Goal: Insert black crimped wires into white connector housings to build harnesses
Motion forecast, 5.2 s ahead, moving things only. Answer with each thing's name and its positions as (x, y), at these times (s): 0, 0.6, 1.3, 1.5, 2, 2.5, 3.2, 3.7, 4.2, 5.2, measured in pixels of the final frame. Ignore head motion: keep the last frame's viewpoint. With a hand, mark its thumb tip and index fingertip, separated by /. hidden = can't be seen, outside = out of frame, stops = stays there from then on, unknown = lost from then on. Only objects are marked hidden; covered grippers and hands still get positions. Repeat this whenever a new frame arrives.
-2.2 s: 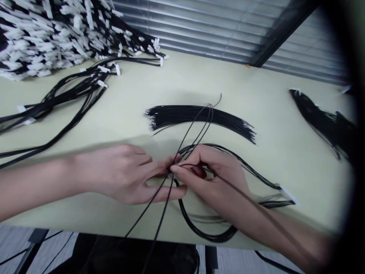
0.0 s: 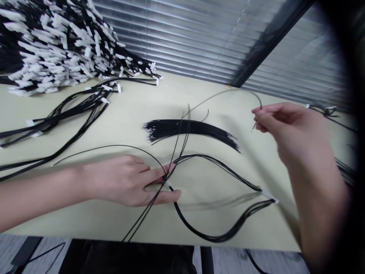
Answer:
thin black crimped wire: (225, 91) (202, 141) (201, 150) (200, 150) (201, 143) (201, 144) (191, 144) (190, 146) hidden hidden
thin black crimped wire: hidden hidden hidden hidden hidden (195, 127) (211, 121) (247, 108) (107, 183) (189, 211)
thin black crimped wire: hidden hidden hidden hidden hidden (195, 130) (213, 132) (252, 138) (238, 193) (214, 213)
left hand: (149, 180)/(180, 194) (158, 190)/(178, 190) (157, 187)/(180, 194) (161, 194)/(174, 186) (154, 184)/(181, 192) (146, 179)/(181, 194) (146, 179)/(181, 195) (155, 187)/(179, 192) unknown
right hand: (257, 113)/(251, 115) (174, 176)/(178, 176) (173, 173)/(177, 174) (173, 175)/(175, 179) (193, 160)/(190, 163) (242, 137)/(236, 139) unknown

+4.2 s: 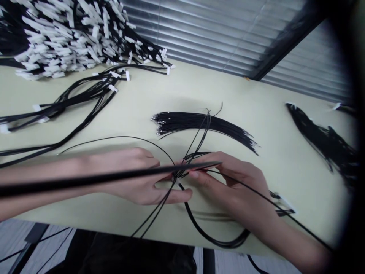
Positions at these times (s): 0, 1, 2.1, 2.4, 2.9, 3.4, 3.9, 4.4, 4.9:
thin black crimped wire: (114, 176) (206, 215) (214, 221) (214, 221) (214, 221) (211, 222) (212, 222) stops
thin black crimped wire: (268, 200) (238, 221) (264, 206) (265, 205) (253, 210) (236, 213) (233, 210) (243, 212) (242, 213)
right hand: (190, 172)/(189, 170) (196, 176)/(188, 178) (192, 171)/(190, 169) (192, 171)/(192, 171) (194, 170)/(189, 173) (198, 181)/(187, 180) (192, 181)/(185, 176) (195, 172)/(187, 173) (197, 178)/(185, 179)

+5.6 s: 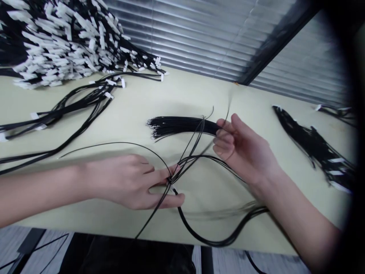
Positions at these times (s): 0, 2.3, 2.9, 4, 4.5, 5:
thin black crimped wire: hidden hidden (245, 192) (233, 213) (226, 215) (221, 217)
thin black crimped wire: hidden hidden (249, 195) (250, 209) (246, 215) (242, 217)
left hand: (156, 185)/(185, 199) (152, 179)/(185, 194) (162, 192)/(179, 192) (164, 194)/(176, 188) (162, 193)/(183, 192) (166, 192)/(182, 192)

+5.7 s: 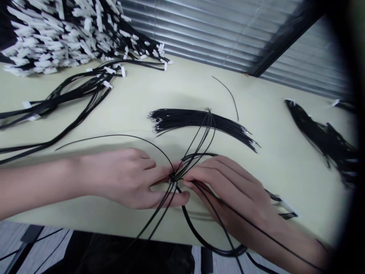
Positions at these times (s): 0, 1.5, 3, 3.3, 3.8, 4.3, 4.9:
thin black crimped wire: (220, 221) (195, 223) (203, 222) (188, 224) (169, 225) (145, 227) (204, 223)
thin black crimped wire: (254, 225) (246, 193) (247, 195) (241, 209) (241, 204) (240, 202) (247, 199)
left hand: (166, 190)/(181, 180) (171, 196)/(169, 184) (171, 195)/(170, 178) (169, 193)/(173, 181) (174, 199)/(166, 181) (173, 197)/(168, 180) (179, 201)/(171, 174)
right hand: (198, 183)/(187, 184) (181, 182)/(177, 186) (183, 179)/(180, 182) (184, 182)/(179, 183) (182, 183)/(178, 188) (181, 182)/(176, 190) (182, 182)/(178, 184)

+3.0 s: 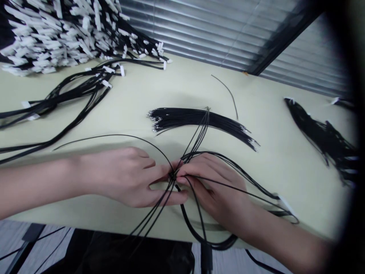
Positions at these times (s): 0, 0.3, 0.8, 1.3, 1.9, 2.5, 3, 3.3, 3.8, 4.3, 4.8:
thin black crimped wire: (201, 219) (187, 221) (168, 222) (144, 224) (203, 220) (168, 224) (174, 222) (153, 227) (153, 226) (156, 226) (155, 227)
thin black crimped wire: (245, 193) (239, 207) (239, 201) (238, 199) (246, 196) (240, 200) (252, 176) (258, 160) (248, 182) (242, 182) (240, 189)
left hand: (170, 193)/(169, 177) (169, 191)/(172, 179) (174, 197)/(165, 180) (172, 195)/(167, 178) (178, 199)/(170, 173) (176, 198)/(166, 178) (176, 198)/(165, 180) (175, 197)/(175, 177) (175, 196)/(173, 175) (174, 199)/(169, 175) (171, 195)/(172, 177)
right hand: (182, 177)/(179, 181) (183, 181)/(178, 181) (181, 181)/(177, 187) (180, 181)/(175, 188) (181, 180)/(177, 182) (180, 184)/(178, 185) (180, 177)/(179, 180) (188, 168)/(184, 178) (179, 183)/(186, 183) (177, 177)/(181, 180) (178, 177)/(179, 182)

